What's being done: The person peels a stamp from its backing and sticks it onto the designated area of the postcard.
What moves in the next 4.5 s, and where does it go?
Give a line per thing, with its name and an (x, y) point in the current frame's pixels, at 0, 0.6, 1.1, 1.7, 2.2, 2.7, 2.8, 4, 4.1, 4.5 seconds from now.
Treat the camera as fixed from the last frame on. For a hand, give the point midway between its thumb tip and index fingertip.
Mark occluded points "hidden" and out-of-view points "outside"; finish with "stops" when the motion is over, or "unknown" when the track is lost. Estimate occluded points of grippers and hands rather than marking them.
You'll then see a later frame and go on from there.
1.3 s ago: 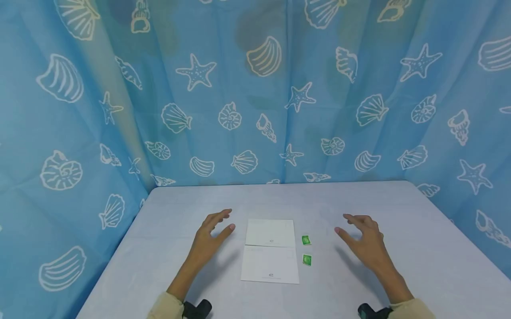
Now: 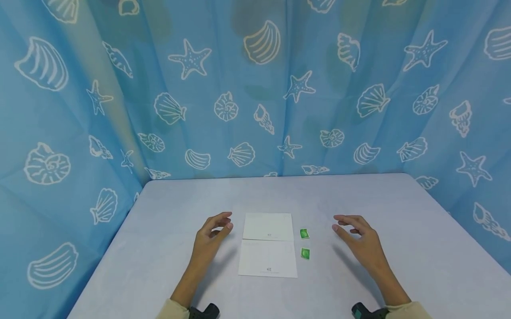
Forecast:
left hand: (236, 217) (240, 219) (241, 221) (243, 222) (244, 223) stops
right hand: (334, 219) (327, 224) (324, 228) (319, 232) (315, 236) (312, 241) stops

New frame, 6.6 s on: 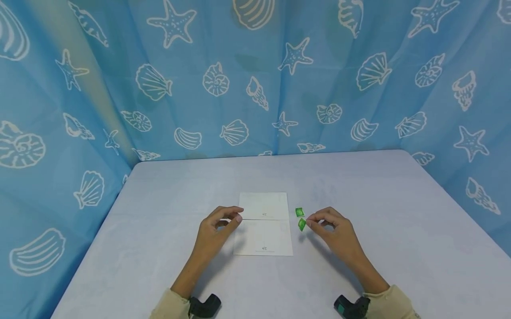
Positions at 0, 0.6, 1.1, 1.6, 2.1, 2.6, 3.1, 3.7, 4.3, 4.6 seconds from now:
green postage stamp: (302, 224) (299, 225) (298, 226) (296, 226) (295, 227) (294, 227) (293, 228) (291, 228) (289, 229) (287, 230)
left hand: (247, 211) (249, 213) (251, 214) (254, 216) (255, 218) (258, 219) (259, 220) (263, 221) (266, 225) (267, 225)
right hand: (309, 218) (307, 219) (305, 220) (304, 221) (302, 222) (301, 221) (300, 222) (299, 222) (296, 224) (295, 224)

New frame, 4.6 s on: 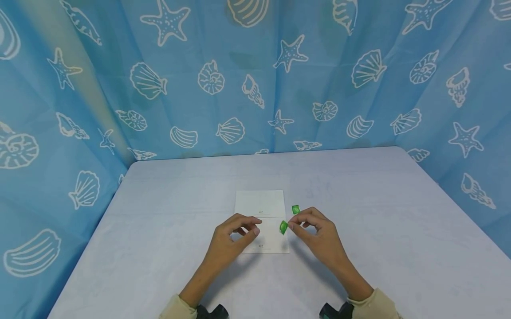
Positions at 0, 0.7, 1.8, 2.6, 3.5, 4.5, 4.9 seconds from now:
green postage stamp: (283, 228) (281, 228) (277, 231) (273, 234) (266, 225) (269, 228) (272, 229)
left hand: (264, 223) (265, 224) (271, 227) (274, 236) (267, 225) (273, 230) (275, 231)
right hand: (291, 221) (289, 222) (286, 225) (282, 229) (277, 233) stops

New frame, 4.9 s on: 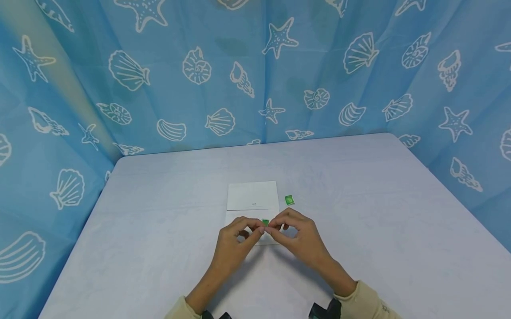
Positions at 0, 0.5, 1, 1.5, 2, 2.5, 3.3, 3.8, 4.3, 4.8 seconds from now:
small white stamp backing paper: hidden hidden (270, 223) (273, 220) (277, 218) (287, 217) (290, 221) (292, 219) hidden hidden
right hand: (271, 227) (273, 225) (276, 223) (280, 220) (286, 217) (293, 214) (298, 217) (301, 210) (284, 218) (278, 221)

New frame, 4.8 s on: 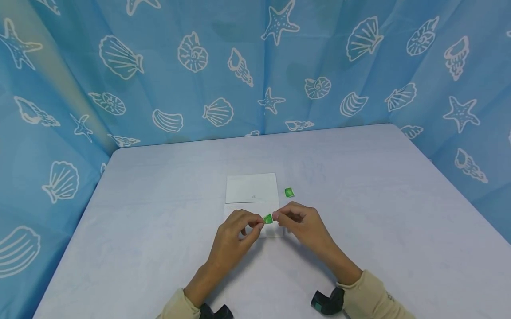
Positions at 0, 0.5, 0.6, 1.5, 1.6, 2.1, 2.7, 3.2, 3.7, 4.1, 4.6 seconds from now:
green postage stamp: (268, 219) (269, 221) (268, 221) (272, 218) (273, 218) (274, 216) (274, 216) (274, 218) (275, 219) (274, 218) (281, 202)
left hand: (267, 222) (268, 223) (268, 223) (266, 221) (266, 220) (252, 207) (237, 193) (230, 187) (230, 184) (230, 184) (232, 189)
right hand: (277, 214) (277, 217) (276, 218) (279, 215) (280, 215) (281, 214) (282, 214) (281, 215) (282, 213) (281, 213) (287, 200)

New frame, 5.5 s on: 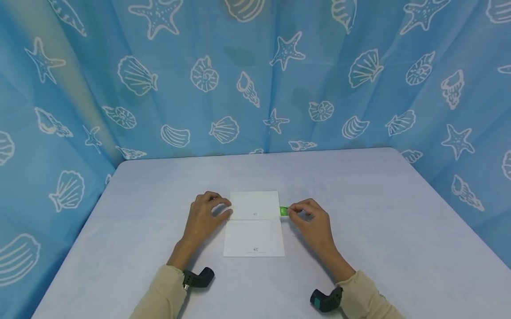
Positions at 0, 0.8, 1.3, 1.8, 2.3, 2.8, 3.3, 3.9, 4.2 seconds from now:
green postage stamp: (284, 211) (284, 202) (279, 199) (275, 195) stops
right hand: (290, 208) (290, 200) (285, 196) (282, 192) (280, 191) (279, 194) (280, 194) (276, 195) (275, 198)

